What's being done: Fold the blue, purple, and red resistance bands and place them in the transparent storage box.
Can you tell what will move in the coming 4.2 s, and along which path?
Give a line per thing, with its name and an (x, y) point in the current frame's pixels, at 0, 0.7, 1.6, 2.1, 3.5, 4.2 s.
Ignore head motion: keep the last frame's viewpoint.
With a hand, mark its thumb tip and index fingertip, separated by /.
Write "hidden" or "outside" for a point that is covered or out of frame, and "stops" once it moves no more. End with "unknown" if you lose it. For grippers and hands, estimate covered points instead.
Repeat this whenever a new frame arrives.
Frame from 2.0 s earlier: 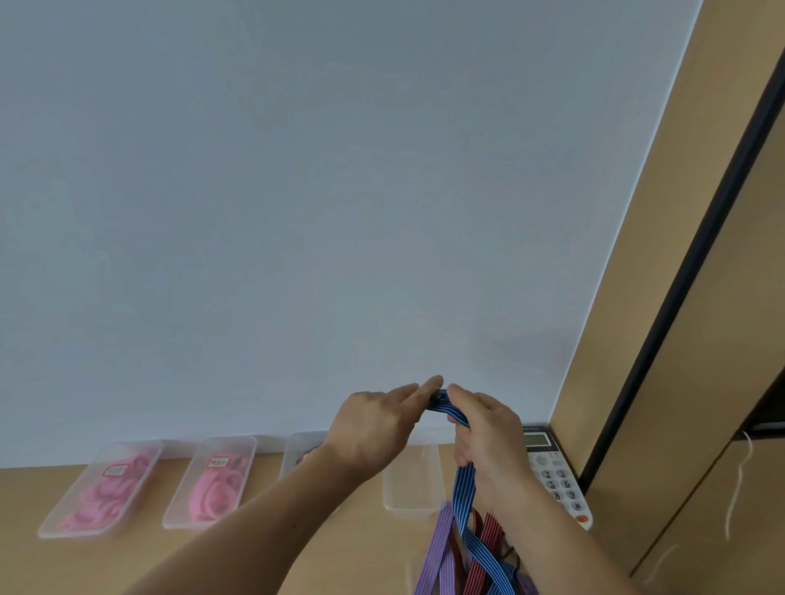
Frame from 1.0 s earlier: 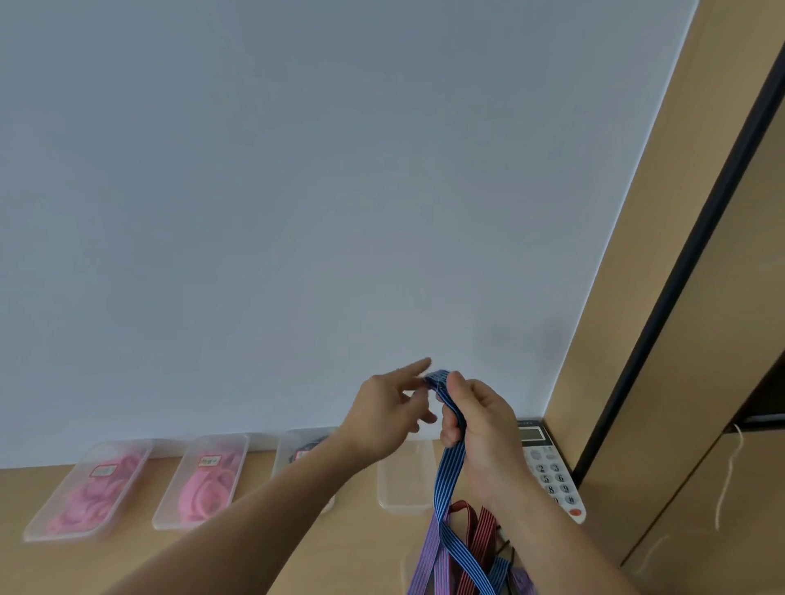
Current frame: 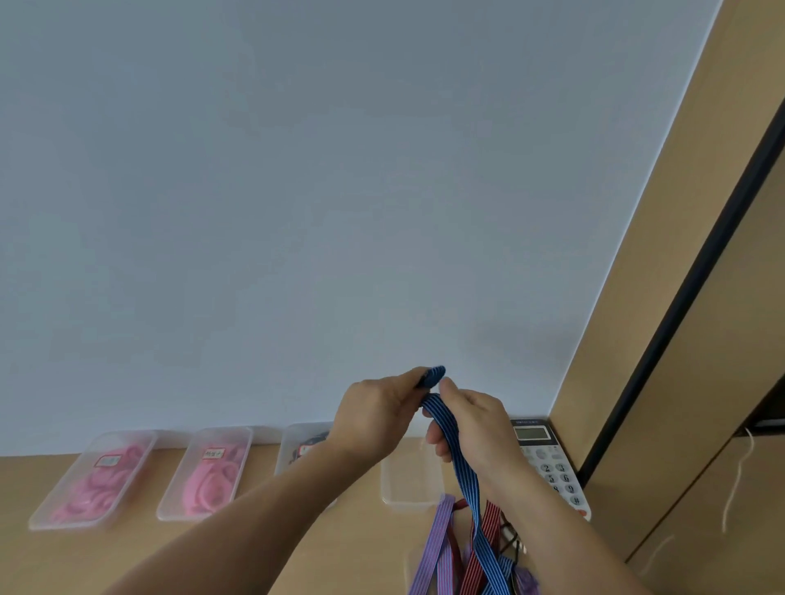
blue striped elastic band with hooks: (449, 432) (452, 427) (461, 445) (451, 433) (444, 429) (461, 430)
left hand: (421, 383)/(431, 380) (405, 381)/(429, 343) (423, 393)/(441, 378) (436, 379)/(444, 403) (429, 386)/(445, 408) (429, 389)/(443, 364)
right hand: (442, 377)/(422, 416) (441, 377)/(422, 396) (453, 369)/(424, 416) (444, 384)/(427, 406) (439, 403)/(429, 417) (464, 379)/(433, 423)

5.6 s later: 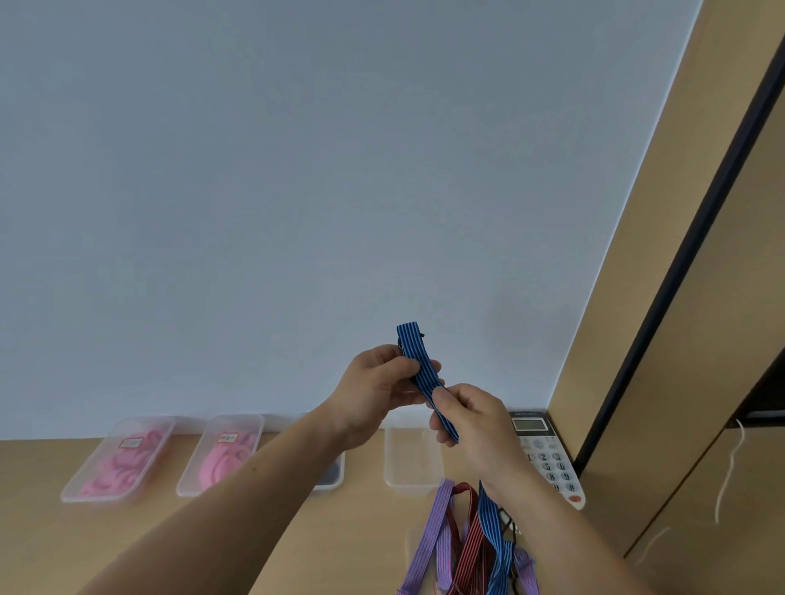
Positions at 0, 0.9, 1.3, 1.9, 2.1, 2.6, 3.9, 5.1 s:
blue striped elastic band with hooks: (426, 378) (440, 386) (425, 372) (456, 411) (449, 402) (428, 384) (424, 368) (436, 397)
left hand: (413, 365)/(426, 364) (406, 373)/(421, 339) (421, 363)/(430, 364) (423, 389)/(429, 361) (416, 386)/(430, 358) (421, 360)/(433, 369) (427, 358)/(437, 332) (421, 384)/(423, 355)
right hand: (435, 391)/(428, 413) (443, 363)/(431, 401) (438, 381)/(427, 402) (464, 362)/(434, 412) (451, 364)/(431, 410) (436, 382)/(414, 396) (442, 373)/(406, 371) (441, 376)/(421, 413)

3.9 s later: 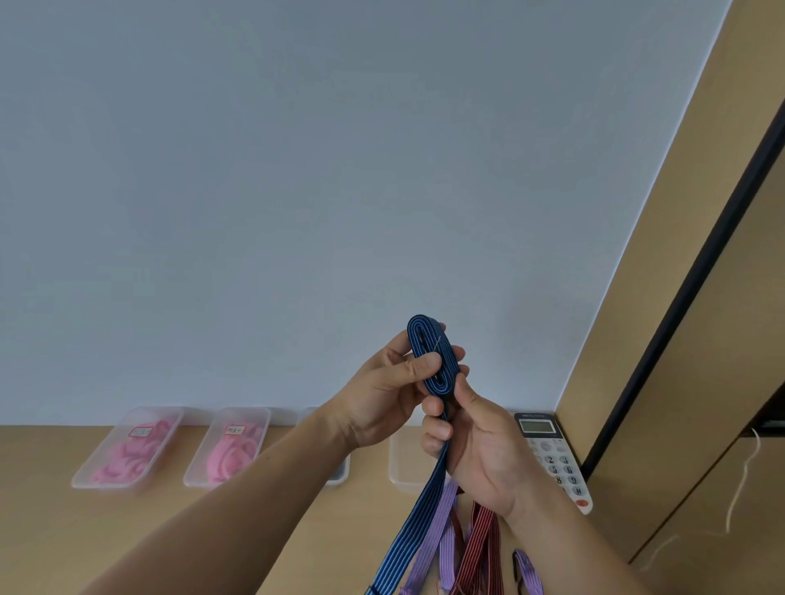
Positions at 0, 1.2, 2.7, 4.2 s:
blue striped elastic band with hooks: (434, 368) (446, 397) (447, 416) (461, 402)
left hand: (438, 358)/(447, 331) (430, 383)/(433, 354) (418, 395)/(439, 363) (417, 419)/(462, 377)
right hand: (452, 373)/(416, 371) (450, 376)/(430, 413) (445, 372)/(420, 411) (471, 371)/(435, 384)

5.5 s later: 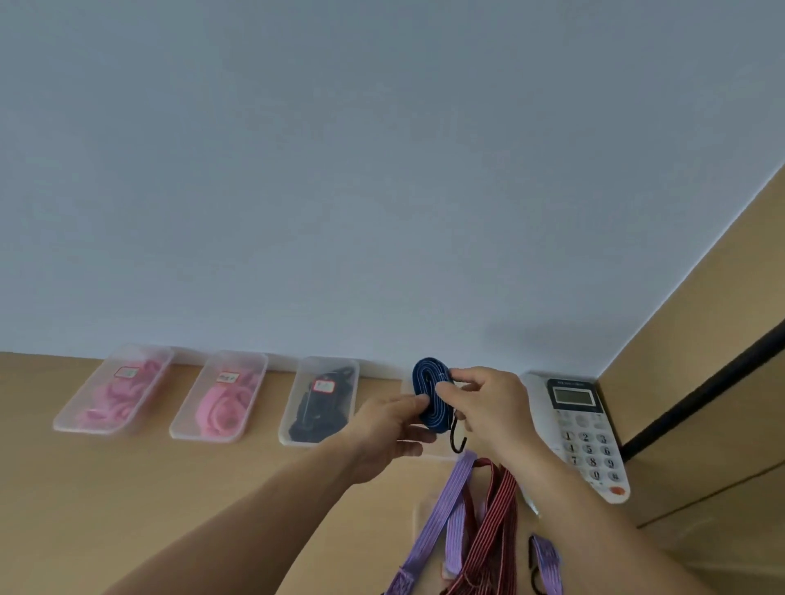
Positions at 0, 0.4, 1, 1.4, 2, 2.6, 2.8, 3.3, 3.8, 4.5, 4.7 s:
blue striped elastic band with hooks: (433, 395) (427, 388) (415, 397) (415, 403) (415, 400) (420, 413) stops
purple elastic band with hooks: (439, 518) (439, 518) (439, 518) (439, 518) (439, 518) (439, 518) (439, 518) (440, 513) (451, 515) (515, 456) (525, 439)
left hand: (426, 398)/(440, 411) (393, 378)/(397, 366) (400, 401)/(402, 411) (397, 399)/(402, 407) (408, 392)/(403, 384) (436, 464)/(435, 448) (431, 493)/(432, 474) (391, 519)/(391, 496) (418, 522)/(421, 483) (515, 426)/(508, 420) (511, 359)/(514, 381)
right hand: (439, 382)/(443, 370) (427, 377)/(431, 369) (413, 392)/(422, 394) (416, 393)/(419, 385) (427, 383)/(423, 383) (476, 479)/(470, 467) (468, 523)/(462, 509) (425, 567)/(401, 548) (441, 491)/(430, 475) (512, 360)/(498, 352) (531, 375)/(490, 362)

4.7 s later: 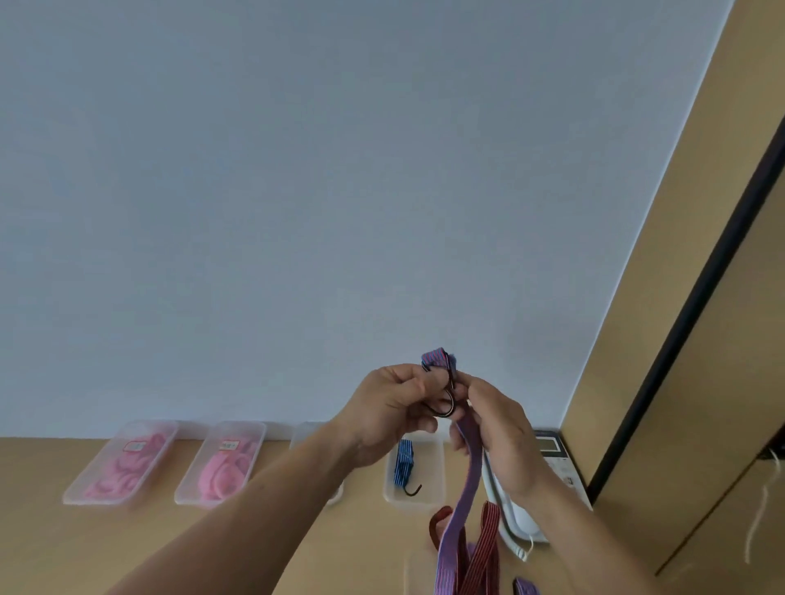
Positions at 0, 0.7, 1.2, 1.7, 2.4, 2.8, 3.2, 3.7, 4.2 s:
left hand: (447, 377)/(452, 393) (440, 379)/(428, 405) (433, 367)/(443, 384) (435, 376)/(449, 377) (426, 400)/(436, 349) (448, 379)/(466, 389) (438, 376)/(452, 372) (454, 403)/(463, 404) (429, 411)/(457, 381)
right hand: (463, 388)/(437, 383) (457, 409)/(448, 412) (451, 409)/(456, 431) (449, 399)/(451, 433) (475, 388)/(453, 409) (466, 398)/(447, 424) (462, 405)/(444, 437) (471, 389)/(446, 434) (478, 389)/(440, 426)

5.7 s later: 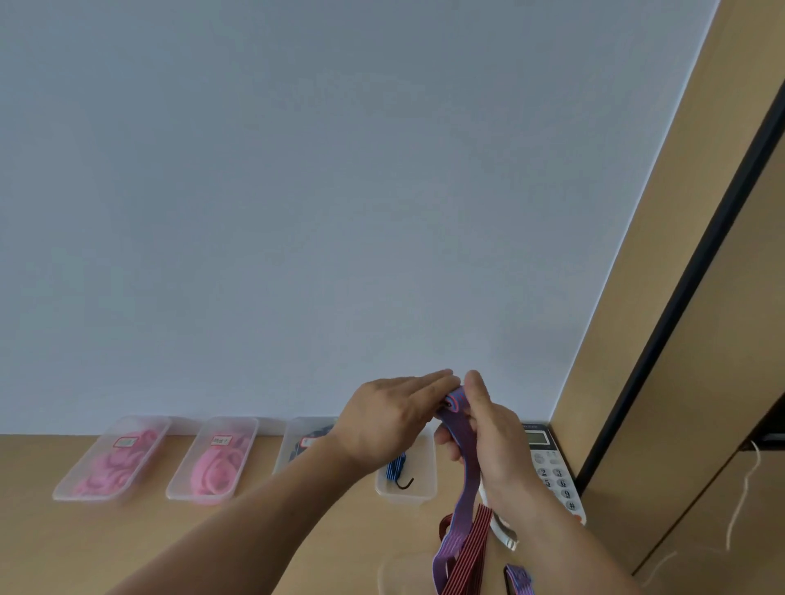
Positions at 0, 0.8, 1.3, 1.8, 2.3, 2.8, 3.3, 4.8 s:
purple elastic band with hooks: (465, 439) (448, 412) (461, 432) (448, 406) (439, 399) (457, 414) (451, 398) (445, 389)
left hand: (426, 404)/(456, 381) (437, 385)/(442, 368) (415, 402)/(446, 380) (435, 383)/(444, 395) (428, 382)/(441, 383) (429, 388)/(441, 366) (422, 376)/(438, 378) (439, 368)/(453, 389)
right hand: (469, 368)/(430, 415) (450, 388)/(444, 432) (460, 377)/(434, 425) (442, 396)/(431, 404) (439, 406)/(446, 432) (466, 369)/(433, 415) (455, 386)/(439, 394) (454, 378)/(436, 374)

